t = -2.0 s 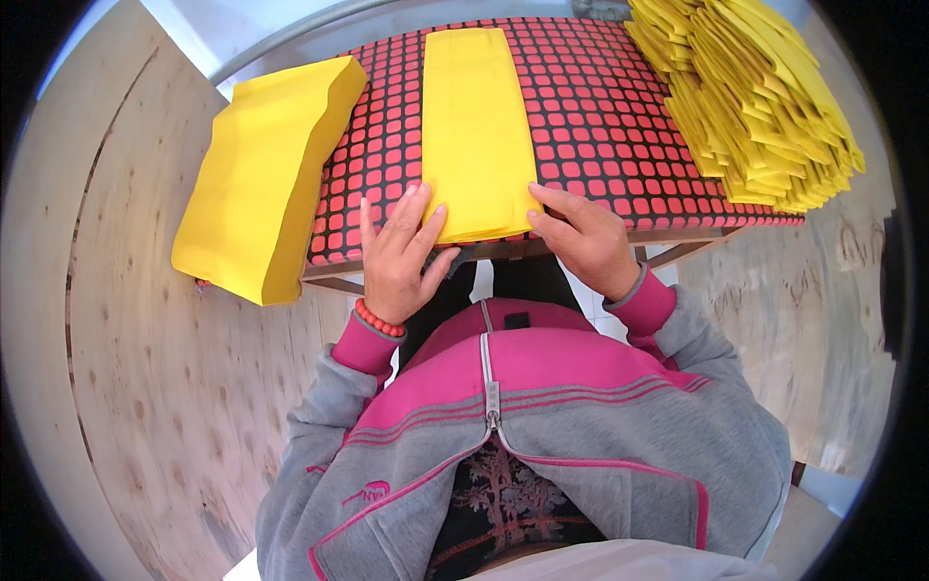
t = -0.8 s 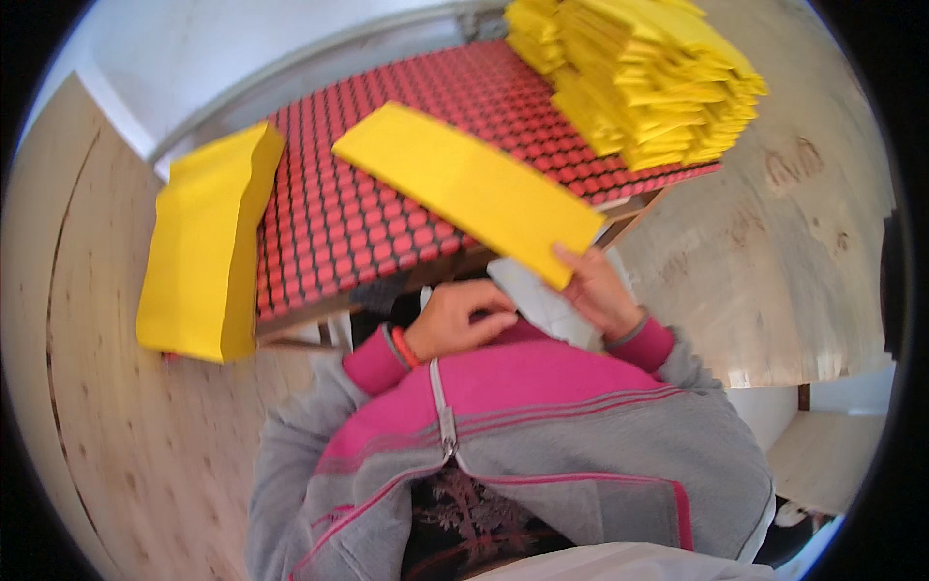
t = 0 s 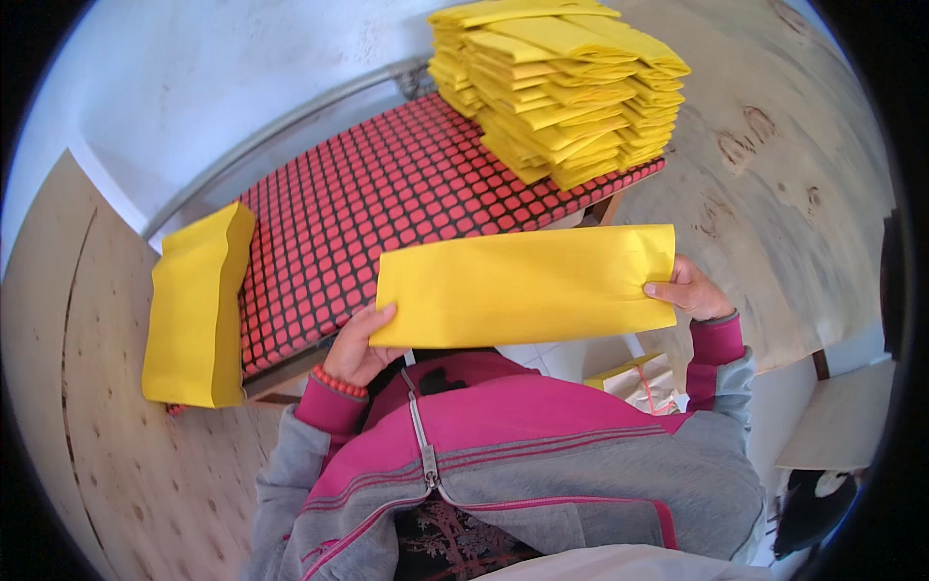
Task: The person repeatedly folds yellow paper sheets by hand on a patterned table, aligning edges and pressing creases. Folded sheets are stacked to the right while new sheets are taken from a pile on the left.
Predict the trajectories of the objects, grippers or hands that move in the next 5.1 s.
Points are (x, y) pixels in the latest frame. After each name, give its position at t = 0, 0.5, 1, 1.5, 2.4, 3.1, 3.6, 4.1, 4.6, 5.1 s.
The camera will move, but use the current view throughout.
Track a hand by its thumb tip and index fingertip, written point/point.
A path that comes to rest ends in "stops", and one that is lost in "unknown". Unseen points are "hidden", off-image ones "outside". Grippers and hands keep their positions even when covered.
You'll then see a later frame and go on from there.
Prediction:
folded yellow paper: (525, 286) (566, 63) (566, 32) (577, 44) hidden hidden hidden hidden hidden hidden
flat yellow paper sheets: (193, 305) (193, 305) (193, 305) (193, 305) (193, 305) (193, 305) (193, 305) (196, 349) (203, 353) (193, 352)
left hand: (388, 306)/(410, 294) (414, 97)/(422, 90) (493, 25)/(495, 34) (511, 36)/(512, 48) (375, 91)/(405, 130) (230, 458)/(252, 455) (176, 418)/(184, 405) (190, 397)/(192, 384) (201, 404)/(199, 388) (214, 404)/(206, 394)
right hand: (648, 291)/(627, 262) (717, 75)/(698, 60) (656, 25)/(655, 29) (657, 37)/(662, 45) (634, 162)/(620, 142) (371, 337)/(371, 335) (383, 342)/(373, 336) (228, 388)/(210, 387) (222, 382)/(216, 382) (216, 380)/(211, 378)

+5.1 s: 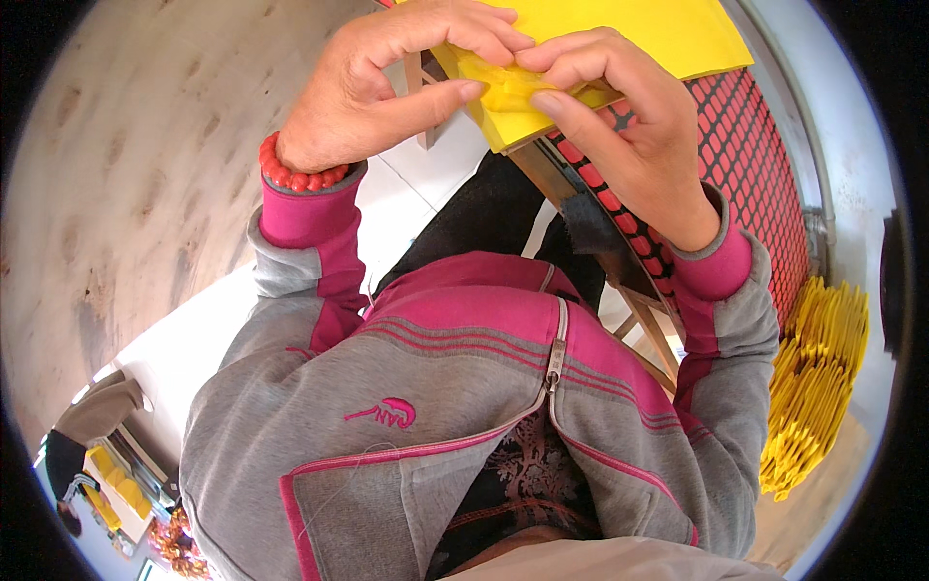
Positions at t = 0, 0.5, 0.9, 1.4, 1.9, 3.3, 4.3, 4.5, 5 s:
flat yellow paper sheets: (573, 17) (548, 25) (535, 38) (561, 4) (542, 13) (533, 22) (500, 78) (502, 70) outside
left hand: (472, 91)/(497, 72) (472, 53)/(485, 41) (473, 50)/(458, 45) (452, 66)/(489, 56) (489, 54)/(493, 34) (440, 63)/(470, 48) (451, 65)/(478, 50) (443, 59)/(469, 43) (409, 50)/(433, 36)
right hand: (548, 98)/(552, 87) (560, 91)/(579, 76) (544, 115)/(559, 97) (557, 95)/(573, 84) (583, 110)/(596, 96) (546, 106)/(570, 91) (594, 293)/(604, 276) (577, 271)/(580, 256) (586, 241)/(588, 234)

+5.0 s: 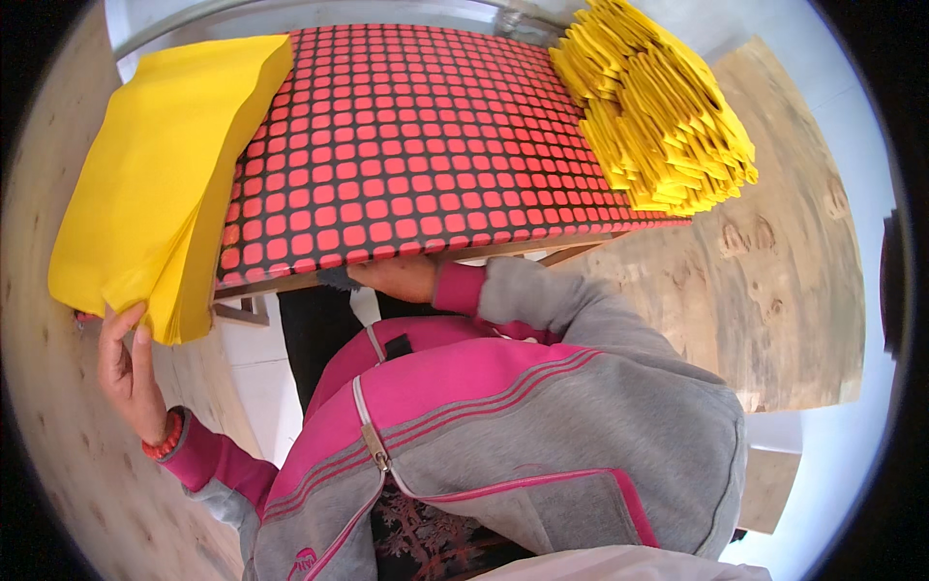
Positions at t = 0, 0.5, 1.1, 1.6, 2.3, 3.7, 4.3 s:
flat yellow paper sheets: (163, 167) (135, 236) (131, 253) (131, 258) stops
left hand: (137, 330)/(136, 309) (135, 311)/(141, 292) (144, 321)/(144, 299) (144, 307)/(137, 299) (148, 314)/(140, 306) (129, 302)/(118, 299) (152, 332)/(147, 304)
right hand: (364, 275)/(361, 269) (201, 292)/(185, 284) (189, 295)/(174, 287) (175, 294)/(156, 271) (178, 290)/(166, 272) (181, 291)/(171, 278) (178, 291)/(174, 270)

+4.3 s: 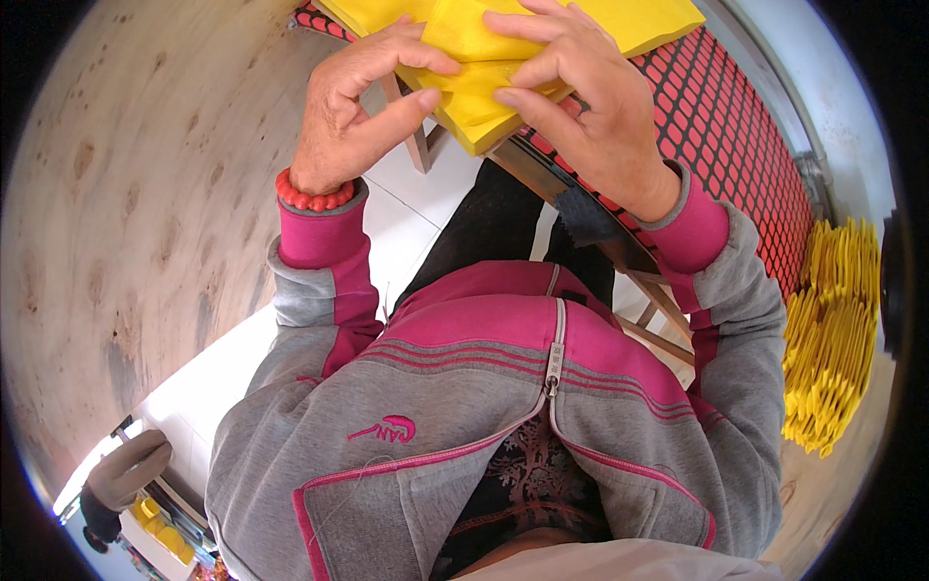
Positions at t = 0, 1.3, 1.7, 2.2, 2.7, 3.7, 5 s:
flat yellow paper sheets: (479, 26) (451, 78) (472, 64) (520, 23) (475, 20) (477, 25) (469, 22)
left hand: (415, 99)/(445, 74) (380, 34)/(373, 20) (386, 33)/(373, 25) (417, 53)/(454, 48) (413, 57)/(451, 52) (419, 65)/(450, 56) (429, 82)/(440, 68)
right hand: (505, 102)/(529, 84) (571, 267)/(575, 257) (584, 237)/(589, 221) (566, 271)/(572, 257) (508, 117)/(524, 94) (510, 91)/(524, 72) (509, 98)/(526, 79)

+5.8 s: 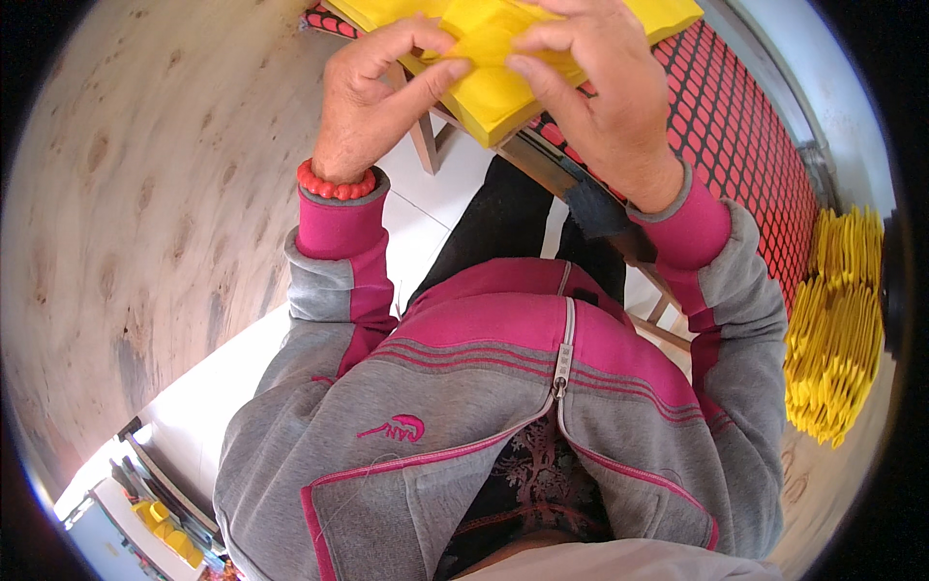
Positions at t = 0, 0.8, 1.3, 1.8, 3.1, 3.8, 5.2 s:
flat yellow paper sheets: (493, 20) (506, 43) (529, 30) (511, 26) (490, 34) stops
left hand: (435, 70)/(436, 46) (417, 43)/(441, 36) (429, 50)/(458, 45) (426, 54)/(455, 48) (438, 78)/(444, 57) (435, 69)/(438, 52) (428, 84)/(449, 66)
right hand: (516, 56)/(535, 40) (604, 221)/(606, 214) (563, 161)/(559, 138) (512, 105)/(506, 86) (514, 99)/(531, 79) stops

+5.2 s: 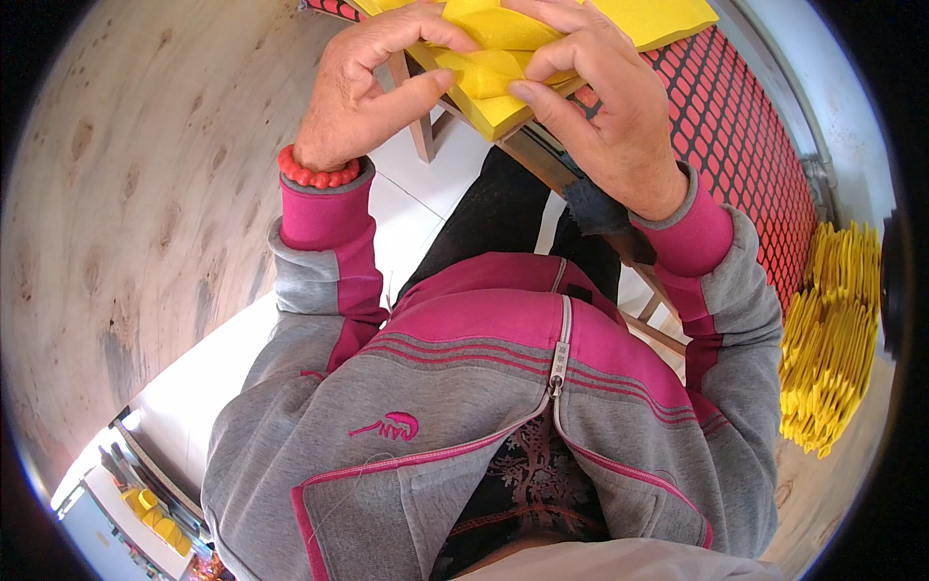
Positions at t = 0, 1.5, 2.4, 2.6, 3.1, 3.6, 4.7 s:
flat yellow paper sheets: (501, 23) (545, 16) (518, 17) (503, 16) (495, 18) (512, 17) (512, 18)
left hand: (432, 70)/(456, 53) (435, 32)/(472, 26) (446, 65)/(458, 53) (448, 45)/(451, 35) (427, 52)/(432, 37) (459, 64)/(459, 53) (441, 40)/(440, 27)
right hand: (524, 92)/(543, 74) (581, 185)/(589, 164) (528, 88)/(540, 69) (530, 98)/(544, 69) (534, 95)/(553, 80) (532, 95)/(562, 73) (527, 98)/(547, 74)

